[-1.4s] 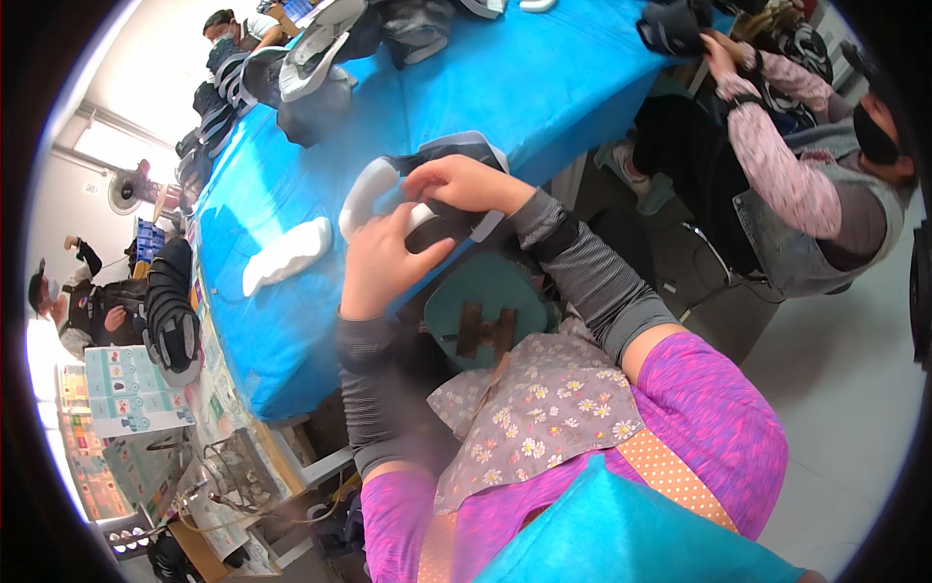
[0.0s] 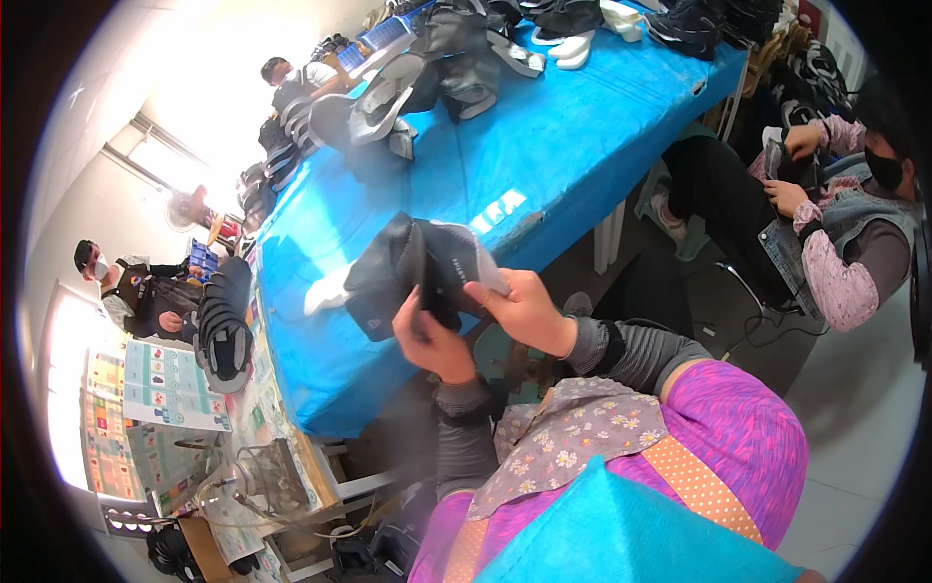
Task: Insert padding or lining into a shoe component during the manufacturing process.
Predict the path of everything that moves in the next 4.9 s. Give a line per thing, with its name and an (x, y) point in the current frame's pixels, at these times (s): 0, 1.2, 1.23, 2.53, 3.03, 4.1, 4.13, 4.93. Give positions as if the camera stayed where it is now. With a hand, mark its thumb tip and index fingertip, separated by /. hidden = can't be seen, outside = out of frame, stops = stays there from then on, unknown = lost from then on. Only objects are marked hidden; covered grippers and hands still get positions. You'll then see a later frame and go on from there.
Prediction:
black shoe upper with white foam collar: (422, 274) (572, 299) (566, 301) (595, 260) (588, 266) (484, 333) (482, 328) (498, 361)
left hand: (421, 308)/(411, 297) (431, 303)/(453, 334) (440, 304)/(459, 336) (428, 329)/(416, 302) (419, 331)/(447, 355) (483, 358)/(507, 370) (485, 361)/(507, 374) (499, 405)/(501, 376)
right hand: (469, 286)/(475, 295) (658, 254)/(644, 222) (655, 258)/(642, 226) (665, 184)/(640, 171) (623, 214)/(610, 202) (541, 344)/(524, 306) (540, 343)/(521, 307) (535, 365)/(514, 363)

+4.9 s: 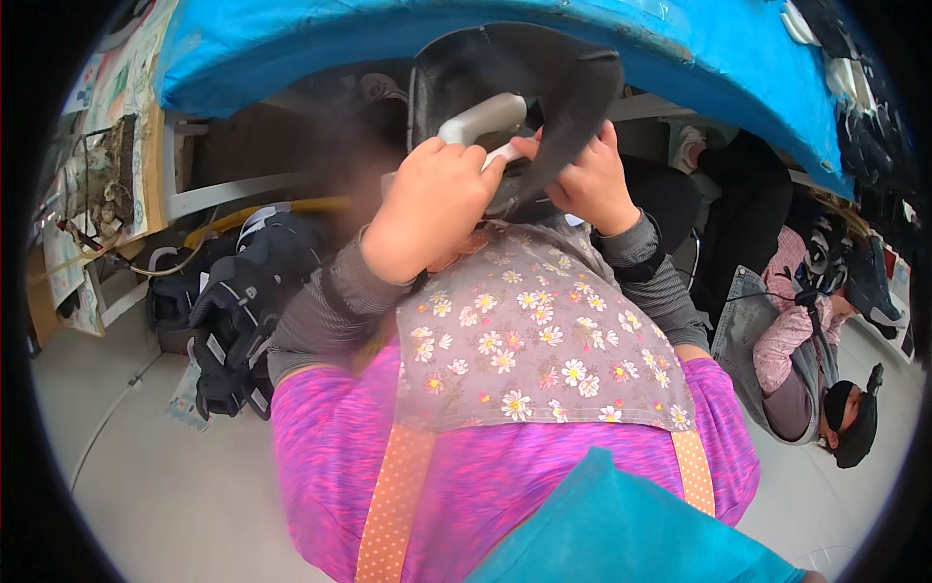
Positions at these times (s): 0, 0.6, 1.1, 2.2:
left hand: (480, 188)/(513, 155) (498, 180)/(478, 123) (512, 129)/(492, 116) (505, 117)/(504, 99)
right hand: (546, 169)/(530, 149) (549, 148)/(535, 126) (530, 118)/(538, 120) (509, 113)/(514, 126)

